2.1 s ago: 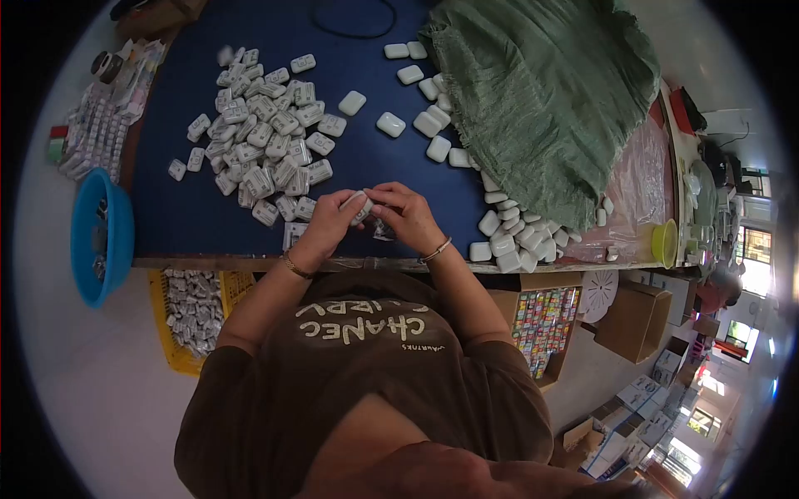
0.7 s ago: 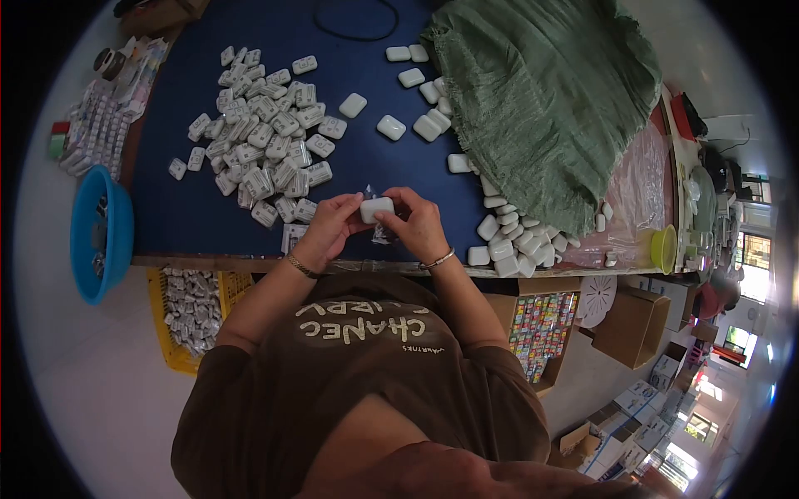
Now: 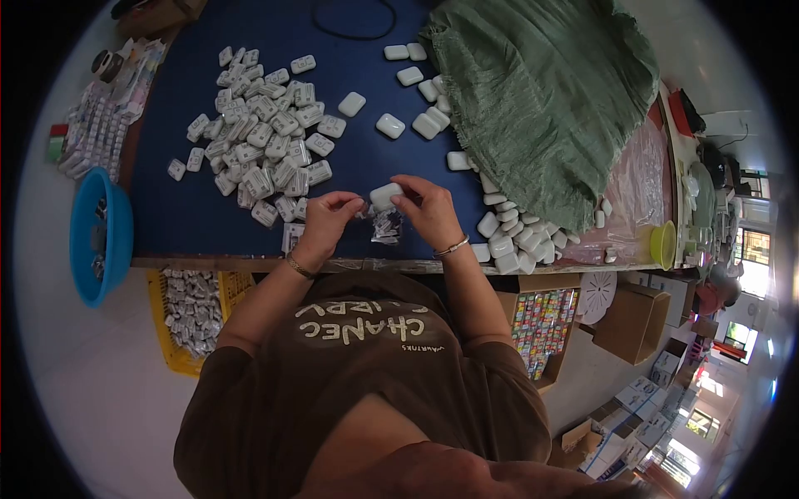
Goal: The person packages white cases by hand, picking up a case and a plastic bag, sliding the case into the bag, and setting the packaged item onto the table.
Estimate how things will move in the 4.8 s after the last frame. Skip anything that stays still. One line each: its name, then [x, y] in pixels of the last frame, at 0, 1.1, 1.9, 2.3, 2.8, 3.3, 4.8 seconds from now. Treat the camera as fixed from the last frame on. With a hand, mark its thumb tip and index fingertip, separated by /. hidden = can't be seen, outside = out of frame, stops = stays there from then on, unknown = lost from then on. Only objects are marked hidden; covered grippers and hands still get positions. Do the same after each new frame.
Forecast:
white case: [386, 196] [374, 206] [371, 211] [369, 211] hidden hidden hidden
white case: [458, 160] [458, 160] [458, 160] [458, 160] [458, 160] [447, 170] [388, 196]
left hand: [360, 201]/[362, 198] [375, 212]/[376, 209] [369, 207]/[373, 205] [369, 212]/[372, 204] [387, 219]/[380, 212] [376, 213]/[376, 211] [367, 207]/[369, 201]
right hand: [396, 200]/[396, 180] [383, 201]/[386, 192] [382, 205]/[382, 197] [382, 209]/[379, 197] [401, 193]/[398, 181] [450, 178]/[449, 155] [399, 194]/[401, 183]

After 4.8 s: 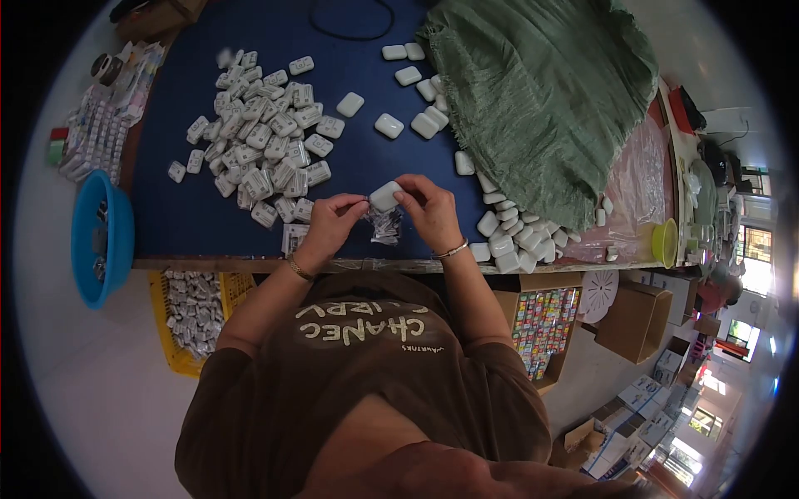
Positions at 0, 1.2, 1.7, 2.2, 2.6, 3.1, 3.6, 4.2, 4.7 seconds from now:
white case: [386, 196] [334, 185] hidden hidden hidden hidden hidden hidden hidden
white case: [424, 125] [424, 125] [424, 125] [401, 170] [380, 201] [390, 186] [384, 192] [365, 205] hidden
clear printed plastic bag: [371, 207] [333, 185] hidden hidden hidden hidden hidden hidden hidden
clear printed plastic bag: hidden hidden [390, 209] [372, 205] [368, 192] [372, 202] [377, 198] [364, 208] hidden
left hand: [366, 207]/[368, 201] [340, 177]/[339, 172] [390, 216]/[381, 214] [366, 194]/[371, 200] [356, 189]/[367, 193] [358, 195]/[363, 194] [366, 199]/[368, 191] [370, 198]/[374, 195] [388, 214]/[381, 204]
right hand: [397, 193]/[399, 183] [386, 202]/[380, 191] [419, 149]/[422, 140] [399, 183]/[402, 165] [387, 204]/[391, 187] [401, 185]/[402, 168] [393, 192]/[398, 182] [377, 204]/[375, 191] [395, 190]/[395, 180]

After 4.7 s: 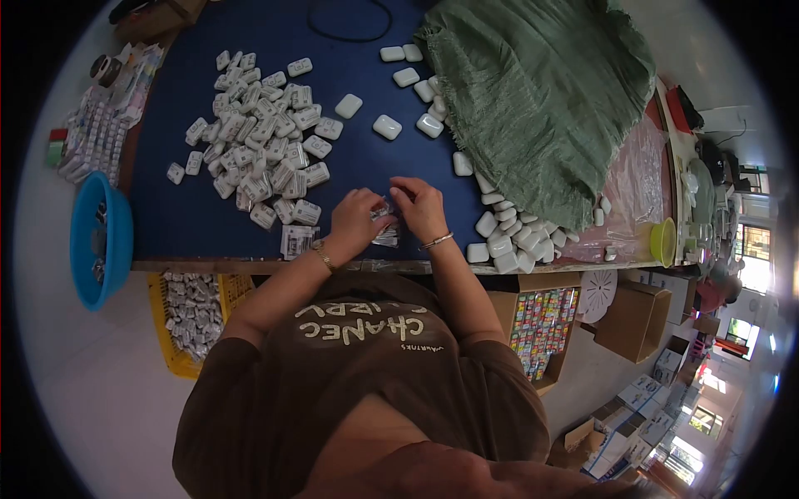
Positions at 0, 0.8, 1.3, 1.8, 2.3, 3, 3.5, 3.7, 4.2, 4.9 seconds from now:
white case: [462, 163] [385, 200] [389, 196] [386, 190] [377, 197] [308, 166] hidden hidden hidden hidden
white case: [387, 127] [387, 127] [387, 127] [387, 127] [387, 127] [387, 127] [387, 127] [387, 130] [387, 211] [403, 179]
clear printed plastic bag: [381, 212] [375, 192] [365, 195] [371, 202] [374, 201] [307, 167] hidden hidden hidden hidden
left hand: [387, 215]/[380, 205] [363, 189]/[371, 193] [353, 192]/[359, 192] [362, 202]/[363, 197] [368, 202]/[369, 194] [330, 172]/[323, 163] [390, 221]/[382, 213] [389, 218]/[382, 212] [368, 192]/[373, 200] [364, 199]/[365, 197]
right hand: [393, 191]/[393, 181] [399, 203]/[394, 192] [396, 202]/[398, 183] [396, 192]/[393, 173] [385, 198]/[389, 184] [394, 195]/[391, 183] [394, 137]/[398, 126] [387, 133]/[395, 117] [397, 212]/[394, 198] [409, 181]/[413, 162]

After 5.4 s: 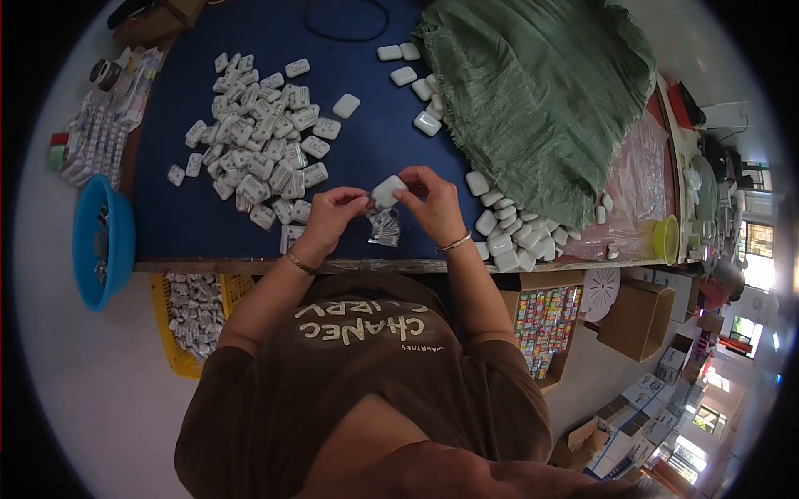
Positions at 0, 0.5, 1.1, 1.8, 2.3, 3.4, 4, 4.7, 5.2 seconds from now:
white case: [477, 183] [477, 183] [477, 183] [450, 186] [380, 207] [382, 193] [370, 204] hidden hidden
clear printed plastic bag: hidden hidden hidden [381, 208] [371, 194] [375, 200] [371, 208] hidden hidden
left hand: [365, 201]/[367, 194] [370, 196]/[377, 198] [326, 166]/[316, 153] [374, 203]/[373, 208] [361, 193]/[368, 195] [367, 203]/[368, 194] [368, 196]/[373, 195] [387, 213]/[380, 208] [377, 206]/[376, 204]
right hand: [397, 193]/[402, 176] [385, 197]/[385, 187] [396, 200]/[394, 188] [452, 194]/[459, 182] [388, 211]/[389, 190] [393, 193]/[396, 177] [380, 201]/[378, 191] [420, 212]/[420, 203] [497, 208]/[504, 200]

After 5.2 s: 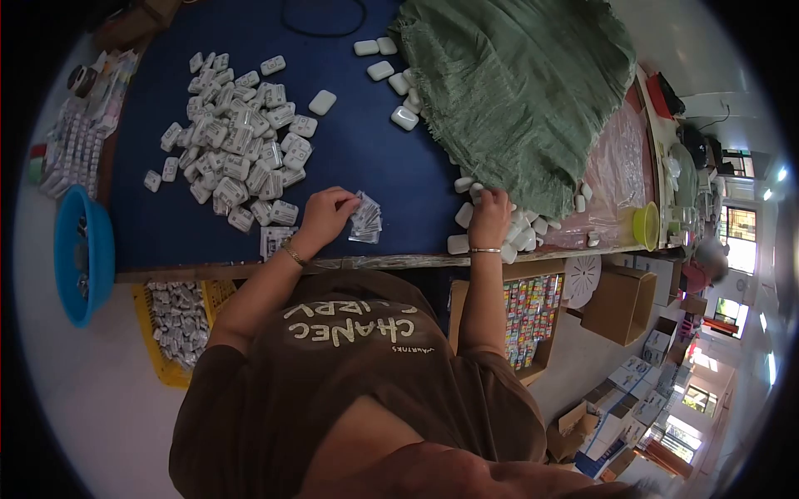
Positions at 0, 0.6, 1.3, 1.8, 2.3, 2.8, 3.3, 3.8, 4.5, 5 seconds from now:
white case: [478, 192] [367, 207] [374, 191] [353, 204] hidden hidden hidden hidden hidden hidden
white case: hidden [465, 192] [465, 192] [465, 192] [465, 192] [462, 188] [379, 205] [379, 193] [373, 192] [358, 201]
left hand: [356, 203]/[355, 201] [349, 198]/[356, 202] [353, 202]/[356, 193] [355, 200]/[360, 201] [301, 154]/[292, 140] [365, 209]/[356, 208] [356, 195]/[361, 202] [346, 196]/[351, 198] [352, 202]/[354, 196] [355, 198]/[362, 201]
right hand: [477, 201]/[483, 192] [374, 206]/[378, 192] [383, 193]/[389, 177] [366, 203]/[366, 191] [371, 204]/[370, 186] [451, 187]/[463, 176] [384, 208]/[384, 193] [387, 198]/[392, 180] [381, 194]/[387, 178] [370, 198]/[368, 186]

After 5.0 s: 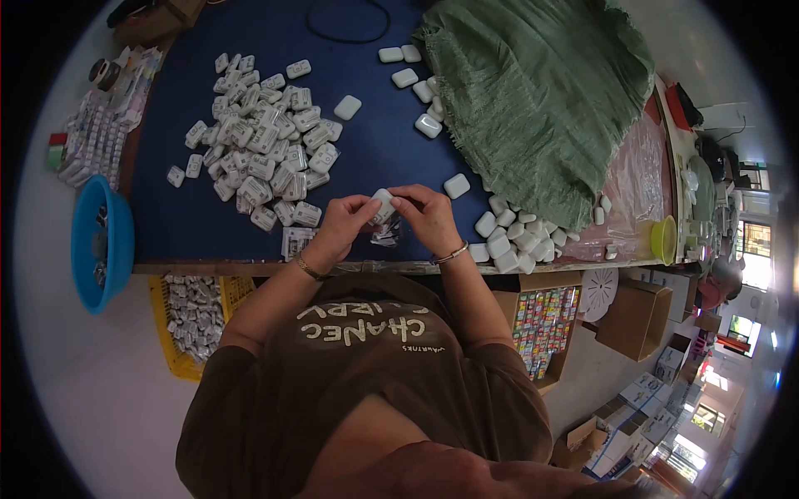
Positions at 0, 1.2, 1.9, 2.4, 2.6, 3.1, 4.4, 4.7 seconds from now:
white case: [457, 186] [436, 193] [398, 201] [397, 197] [409, 183] [395, 195] hidden hidden
left hand: [378, 203]/[384, 206] [376, 208]/[369, 210] [364, 196]/[371, 198] [371, 205]/[374, 203] [369, 202]/[372, 201] [372, 206]/[377, 199] [392, 231]/[383, 224] [393, 228]/[383, 222]
right hand: [393, 203]/[391, 191] [437, 197]/[444, 184] [403, 207]/[405, 190] [407, 195]/[405, 180] [417, 185]/[418, 169] [403, 196]/[404, 180] [452, 217]/[456, 212] [478, 234]/[490, 214]

